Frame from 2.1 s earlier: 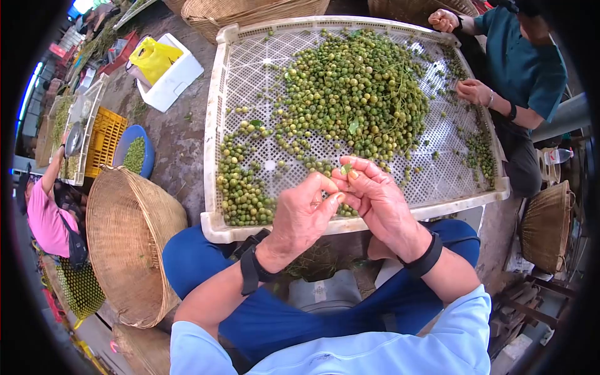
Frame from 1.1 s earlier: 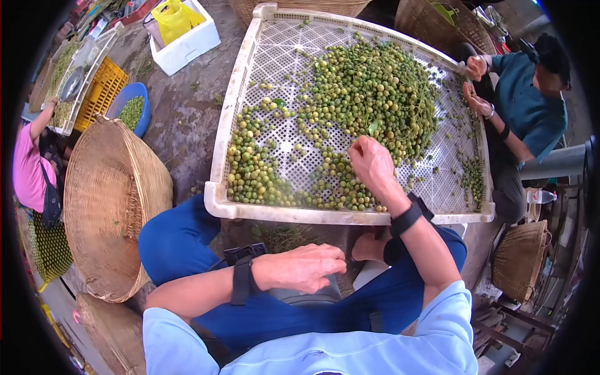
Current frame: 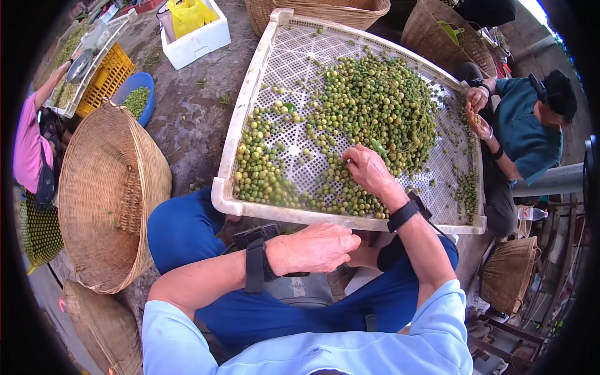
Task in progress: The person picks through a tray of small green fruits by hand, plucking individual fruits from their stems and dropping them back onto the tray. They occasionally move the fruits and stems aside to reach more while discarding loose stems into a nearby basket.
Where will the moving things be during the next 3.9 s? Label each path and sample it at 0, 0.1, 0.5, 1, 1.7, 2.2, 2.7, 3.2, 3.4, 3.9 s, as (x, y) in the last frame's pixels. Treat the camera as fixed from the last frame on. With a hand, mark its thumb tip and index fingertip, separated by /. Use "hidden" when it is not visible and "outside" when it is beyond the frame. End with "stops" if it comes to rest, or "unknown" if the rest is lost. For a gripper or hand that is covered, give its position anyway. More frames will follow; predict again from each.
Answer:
left hand: (344, 258)/(347, 250) (344, 258)/(346, 249) (348, 254)/(351, 248) (346, 190)/(344, 186) (349, 171)/(345, 169) (355, 160)/(352, 157) (350, 168)/(349, 165) (367, 169)/(368, 169) (370, 170)/(369, 175) (348, 254)/(352, 243)
right hand: (351, 163)/(348, 158) (349, 165)/(347, 160) (354, 165)/(354, 164) (371, 169)/(370, 168) (358, 289)/(356, 270) (375, 168)/(373, 163) (369, 165)/(371, 161) (374, 172)/(374, 156) (384, 174)/(379, 146) (371, 186)/(373, 183)

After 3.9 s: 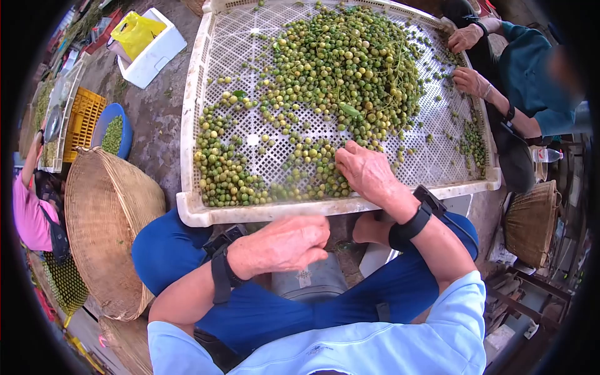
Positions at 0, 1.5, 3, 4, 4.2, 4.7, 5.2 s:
left hand: (319, 258)/(324, 242) (258, 159)/(259, 148) (326, 218)/(327, 207) (326, 179)/(333, 174) (328, 182)/(337, 178) (328, 206)/(328, 203) (316, 254)/(321, 242)
right hand: (342, 167)/(344, 162) (302, 146)/(307, 141) (362, 161)/(359, 154) (342, 187)/(339, 179) (335, 189)/(322, 184) (332, 214)/(331, 224) (364, 170)/(365, 165)

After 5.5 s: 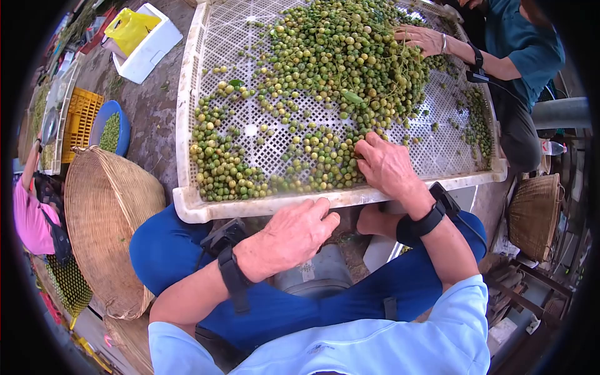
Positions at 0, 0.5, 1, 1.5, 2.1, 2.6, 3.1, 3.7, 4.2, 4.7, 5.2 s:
left hand: (324, 234)/(334, 219) (333, 186)/(335, 171) (325, 169)/(325, 164) (348, 148)/(338, 146) (333, 146)/(327, 148) (316, 157)/(311, 158) (310, 258)/(315, 249) (320, 186)/(345, 164) (287, 191)/(291, 181) (314, 191)/(314, 174) (322, 181)/(340, 149)
right hand: (361, 159)/(363, 154) (353, 173)/(358, 172) (347, 215)/(362, 209) (405, 157)/(401, 156) (372, 168)/(372, 164) (371, 164)/(373, 161) (347, 243)/(338, 223) (367, 158)/(367, 146) (353, 148)/(362, 147) (337, 219)/(329, 212) (384, 155)/(377, 149)

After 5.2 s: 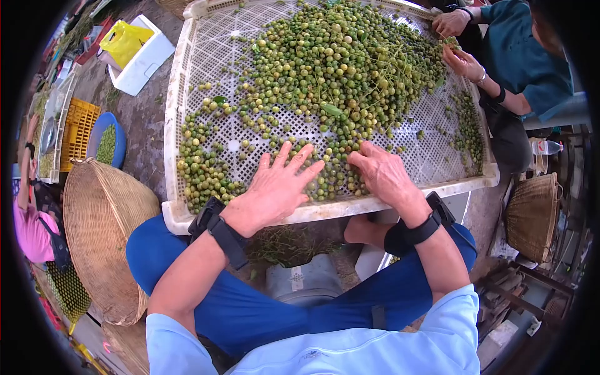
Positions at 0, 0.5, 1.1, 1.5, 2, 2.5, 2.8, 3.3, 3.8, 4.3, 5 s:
left hand: (302, 194)/(317, 162) (254, 197)/(255, 183) (258, 198)/(262, 184) (285, 187)/(298, 153) (273, 198)/(289, 177) (251, 202)/(243, 200) (243, 192)/(238, 195) (275, 178)/(273, 172) (279, 178)/(279, 172) (268, 180)/(267, 178) (276, 198)/(283, 193)
right hand: (364, 166)/(357, 161) (357, 166)/(363, 161) (315, 258)/(330, 250) (347, 164)/(333, 142) (354, 159)/(354, 154) (300, 174)/(297, 170) (294, 173)/(294, 172) (318, 159)/(318, 156) (311, 183)/(310, 172) (319, 171)/(325, 167) (325, 182)/(333, 172)

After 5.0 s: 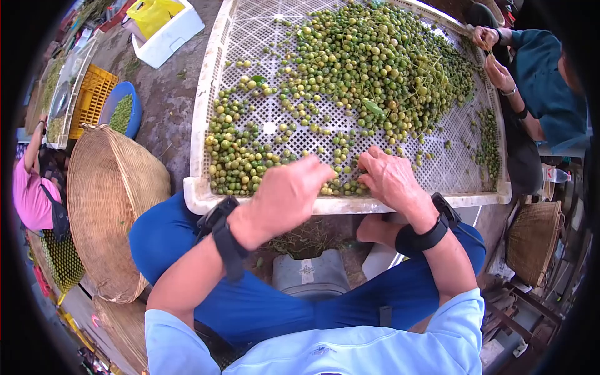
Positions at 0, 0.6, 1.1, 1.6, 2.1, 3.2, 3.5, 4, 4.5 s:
left hand: (317, 186)/(325, 182) (338, 163)/(336, 157) (343, 175)/(340, 177) (338, 204)/(336, 203) (290, 222)/(291, 221) (312, 178)/(310, 172) (312, 180)/(315, 176) (310, 175)/(309, 174) (342, 213)/(337, 210)
right hand: (360, 177)/(369, 169) (353, 238)/(350, 238) (360, 194)/(366, 200) (344, 215)/(341, 218) (331, 250)/(324, 238) (350, 154)/(351, 148) (366, 154)/(373, 156) (378, 136)/(380, 149) (360, 183)/(356, 192)

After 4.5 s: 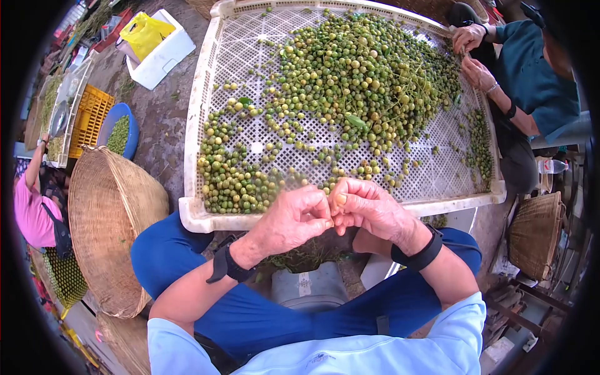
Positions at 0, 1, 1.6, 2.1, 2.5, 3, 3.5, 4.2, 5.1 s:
small green fruit with stem: hidden hidden hidden hidden (361, 145) (334, 183) (323, 224) hidden hidden
left hand: (326, 226)/(321, 224) (287, 230)/(279, 230) (336, 225)/(341, 209) (253, 203)/(253, 192) (244, 180)/(240, 170) (309, 191)/(310, 186) (314, 220)/(312, 214) (277, 168)/(279, 167) (293, 221)/(295, 227)
right hand: (341, 196)/(338, 206) (324, 262)/(314, 257) (374, 195)/(379, 175) (309, 198)/(300, 189) (361, 149)/(365, 142) (333, 188)/(335, 181) (331, 236)/(340, 226) (311, 238)/(318, 232) (301, 218)/(303, 213)

